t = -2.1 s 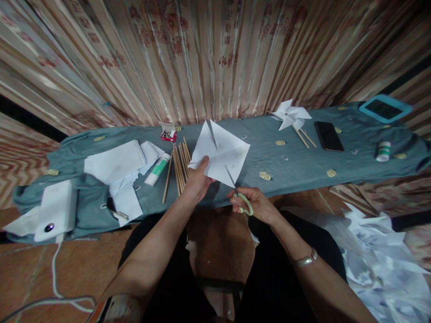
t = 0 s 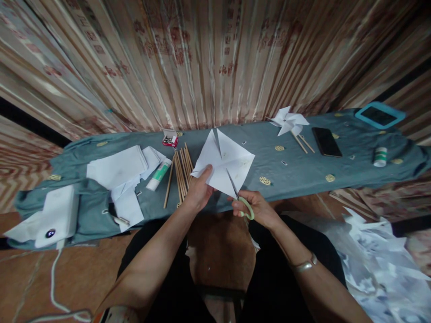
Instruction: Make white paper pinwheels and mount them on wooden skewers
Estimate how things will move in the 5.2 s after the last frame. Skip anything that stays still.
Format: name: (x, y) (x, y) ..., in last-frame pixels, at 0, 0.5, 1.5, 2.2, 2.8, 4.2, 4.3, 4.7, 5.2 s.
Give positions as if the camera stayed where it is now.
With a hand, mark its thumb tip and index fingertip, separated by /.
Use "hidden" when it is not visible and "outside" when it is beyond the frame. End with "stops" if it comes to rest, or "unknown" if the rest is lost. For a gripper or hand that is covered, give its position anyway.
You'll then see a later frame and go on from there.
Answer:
white paper square with diagonal slits: (224, 163) (223, 164) (213, 157) (231, 190) (236, 167) (209, 148) stops
green-handled scissors: (239, 197) (238, 198) (243, 202) (264, 181) (269, 169) (227, 194) stops
left hand: (214, 165)/(215, 160) (214, 165)/(214, 160) (202, 160)/(203, 153) (223, 184)/(222, 182) (227, 174)/(231, 172) (200, 152)/(200, 143) (201, 151)/(202, 143) (202, 152)/(203, 145) (202, 153)/(199, 144)
right hand: (229, 208)/(231, 206) (230, 207)/(232, 207) (238, 213)/(238, 212) (251, 192)/(253, 179) (252, 173)/(257, 170) (220, 198)/(219, 204) (221, 198)/(219, 204) (221, 197)/(219, 203) (220, 201)/(220, 203)

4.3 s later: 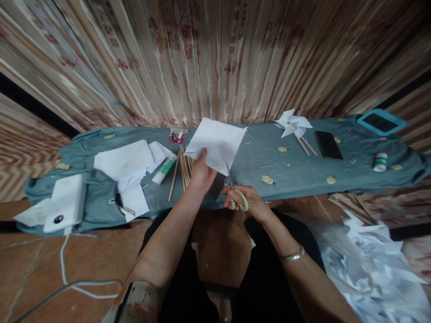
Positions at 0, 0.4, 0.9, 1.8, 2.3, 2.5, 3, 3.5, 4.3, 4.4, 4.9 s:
white paper square with diagonal slits: (216, 144) (218, 145) (217, 145) (220, 147) (224, 150) (224, 150) (227, 151) (227, 154) (227, 155) (228, 155) (220, 152)
left hand: (208, 147)/(209, 139) (209, 148)/(210, 141) (209, 148)/(206, 140) (213, 152)/(213, 145) (217, 152)/(219, 149) (217, 153)/(219, 150) (220, 155)/(222, 153) (222, 156)/(224, 155) (222, 157)/(224, 155) (222, 157)/(223, 155) (214, 155)/(215, 148)
right hand: (227, 191)/(224, 198) (227, 191)/(224, 197) (226, 194)/(225, 198) (226, 194)/(227, 195) (227, 193)/(229, 193) (227, 193)/(229, 194) (228, 192)/(230, 192) (228, 190)/(231, 192) (227, 189)/(233, 194) (227, 189)/(233, 194) (228, 199)/(231, 197)

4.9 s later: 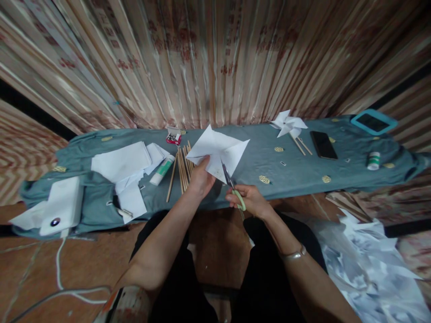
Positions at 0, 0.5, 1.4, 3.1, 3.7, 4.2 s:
white paper square with diagonal slits: (218, 153) (219, 162) (238, 171) (235, 172) stops
green-handled scissors: (234, 188) (261, 185) (264, 167) (269, 168) (267, 168) (264, 161)
green and white glue stick: (162, 170) (162, 170) (162, 170) (162, 170) (164, 167) (194, 156)
left hand: (211, 155)/(212, 149) (213, 163)/(213, 157) (229, 165)/(224, 156) (215, 176)/(219, 170) (164, 175)/(160, 170) (193, 166)/(191, 164)
right hand: (225, 199)/(228, 197) (256, 192)/(262, 187) (264, 170)/(271, 167) (269, 173)/(273, 172) (268, 170)/(273, 170) (255, 163)/(252, 165)

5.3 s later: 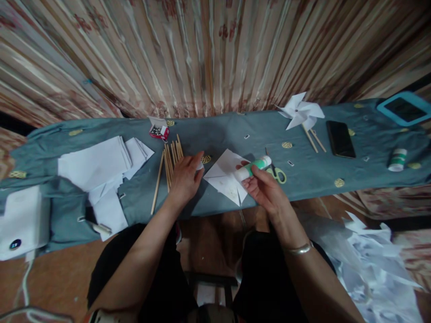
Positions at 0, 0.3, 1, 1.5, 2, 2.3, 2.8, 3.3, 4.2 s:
green and white glue stick: (254, 167) (264, 161) (248, 161) (245, 161) (241, 162) (241, 164) (246, 164) (246, 161) (240, 164)
left hand: (202, 169)/(203, 154) (202, 167)/(203, 153) (239, 202)/(240, 184) (239, 201)/(240, 185) (239, 201)/(239, 186) (239, 202)/(238, 186) (240, 201)/(240, 185) (239, 202)/(240, 185) (240, 202)/(237, 188)
right hand: (251, 165)/(246, 165) (249, 166)/(254, 161) (237, 168)/(241, 164) (233, 168)/(239, 163) (230, 170)/(235, 166) (231, 173)/(235, 167) (236, 173)/(241, 169) (234, 170)/(239, 164) (229, 173)/(234, 166)

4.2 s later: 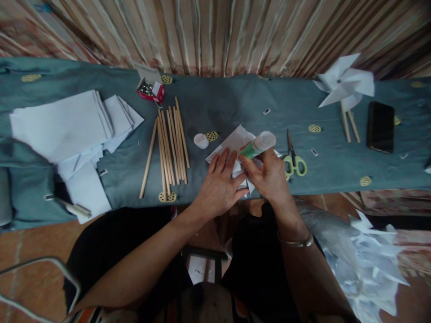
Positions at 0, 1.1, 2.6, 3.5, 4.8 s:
white paper square with diagonal slits: (239, 158) (240, 157) (246, 165) (246, 165) (247, 159)
green and white glue stick: (256, 146) (266, 145) (279, 147) (264, 149) (207, 129)
white glue stick cap: (201, 141) (201, 141) (230, 150) (234, 152) (192, 137)
left hand: (247, 191)/(246, 175) (245, 191)/(249, 171) (231, 157)/(225, 146) (232, 162)/(227, 146) (229, 182)/(237, 171)
right hand: (240, 157)/(246, 148) (248, 154)/(255, 149) (288, 144)/(283, 148) (269, 148)/(266, 148) (266, 170)/(256, 163)

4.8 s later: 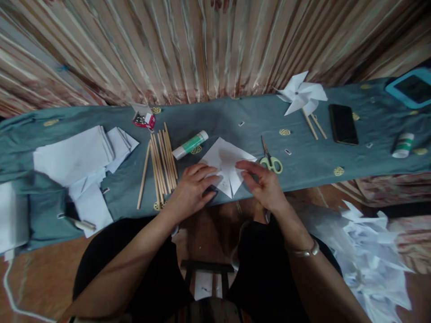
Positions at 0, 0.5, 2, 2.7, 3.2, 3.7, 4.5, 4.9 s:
left hand: (214, 187)/(220, 176) (219, 191)/(222, 185) (220, 181)/(225, 176) (219, 179)/(223, 175) (219, 180)/(223, 176) (218, 180)/(222, 177) (222, 188)/(223, 185) (218, 194)/(222, 192)
right hand: (243, 172)/(235, 167) (240, 186)/(229, 177) (228, 173)/(227, 172) (231, 170)/(225, 167) (232, 175)/(220, 168) (245, 168)/(238, 154) (245, 181)/(238, 171) (245, 187)/(237, 180)

